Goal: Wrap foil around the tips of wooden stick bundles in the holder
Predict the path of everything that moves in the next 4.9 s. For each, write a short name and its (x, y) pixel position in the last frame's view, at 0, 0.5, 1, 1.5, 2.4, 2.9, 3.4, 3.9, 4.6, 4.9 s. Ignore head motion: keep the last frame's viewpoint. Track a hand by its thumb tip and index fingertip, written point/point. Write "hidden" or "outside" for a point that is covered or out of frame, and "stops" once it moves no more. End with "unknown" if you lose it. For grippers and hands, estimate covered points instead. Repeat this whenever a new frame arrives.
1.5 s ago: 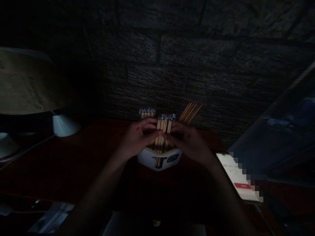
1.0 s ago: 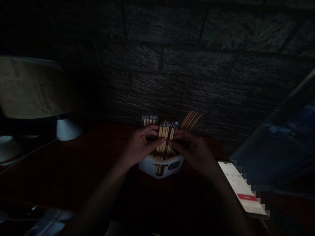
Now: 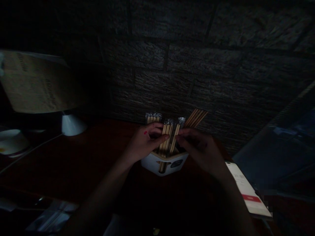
right hand: (178, 138)/(176, 136) (175, 139)/(174, 136) (184, 135)/(183, 132) (175, 139)/(173, 135) (173, 141)/(171, 134) stops

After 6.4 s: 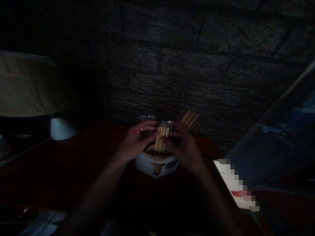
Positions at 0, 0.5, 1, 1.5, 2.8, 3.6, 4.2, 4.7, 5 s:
bundle of wooden sticks with shiny wrapped tips: (148, 119) (148, 119) (148, 119) (148, 119) (148, 119) (145, 125) stops
left hand: (161, 133)/(158, 124) (160, 134)/(159, 125) (162, 136)/(160, 127) (162, 136)/(160, 127) (135, 100)/(133, 99) (151, 119)/(154, 114) (147, 118)/(151, 116) (148, 120)/(152, 116) (150, 120)/(153, 118)
right hand: (163, 138)/(168, 122) (163, 138)/(167, 123) (163, 138)/(167, 125) (163, 139)/(168, 126) (180, 122)/(177, 115) (152, 115)/(146, 112) (154, 118)/(148, 115) (151, 117)/(147, 114) (156, 118)/(149, 114)

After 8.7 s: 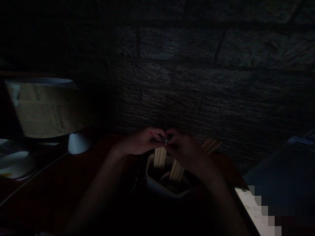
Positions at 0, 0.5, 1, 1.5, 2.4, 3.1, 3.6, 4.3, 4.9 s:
left hand: (165, 146)/(168, 142) (158, 144)/(160, 138) (159, 146)/(162, 142) (162, 146)/(165, 143) (163, 148)/(166, 145) (165, 150)/(167, 150) (165, 150)/(166, 149) (164, 151)/(166, 149) (163, 151)/(165, 151)
right hand: (167, 145)/(163, 137) (166, 146)/(162, 132) (165, 145)/(162, 133) (166, 145)/(162, 135) (166, 146)/(162, 138) (166, 146)/(163, 134) (165, 147)/(164, 133) (165, 146)/(162, 141) (165, 148)/(161, 143)

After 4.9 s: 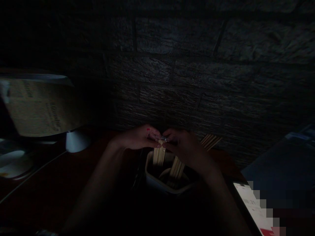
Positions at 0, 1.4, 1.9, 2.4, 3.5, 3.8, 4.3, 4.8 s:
left hand: (162, 147)/(164, 146) (154, 143)/(156, 142) (157, 142)/(157, 143) (158, 141)/(159, 141) (159, 142)/(161, 137) (160, 142)/(163, 138) stops
right hand: (164, 144)/(160, 139) (162, 141)/(161, 131) (161, 140)/(157, 136) (161, 140)/(157, 136) (164, 141)/(159, 134) (164, 141)/(160, 135) (164, 141)/(160, 132) (164, 141)/(160, 131)

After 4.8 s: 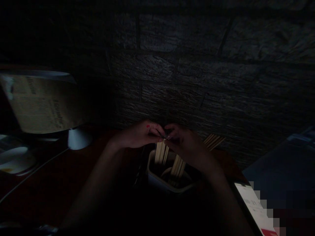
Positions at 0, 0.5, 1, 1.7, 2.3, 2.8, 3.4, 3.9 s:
left hand: (164, 141)/(167, 139) (165, 142)/(167, 138) (162, 141)/(165, 136) (163, 141)/(166, 136) (159, 123)/(160, 118) (156, 112)/(154, 109) (158, 113)/(157, 111) (165, 119)/(162, 121)
right hand: (167, 140)/(163, 130) (164, 141)/(163, 129) (170, 141)/(166, 130) (170, 141)/(166, 129) (170, 137)/(167, 127) (172, 138)/(167, 128) (172, 136)/(167, 128) (187, 131)/(186, 123)

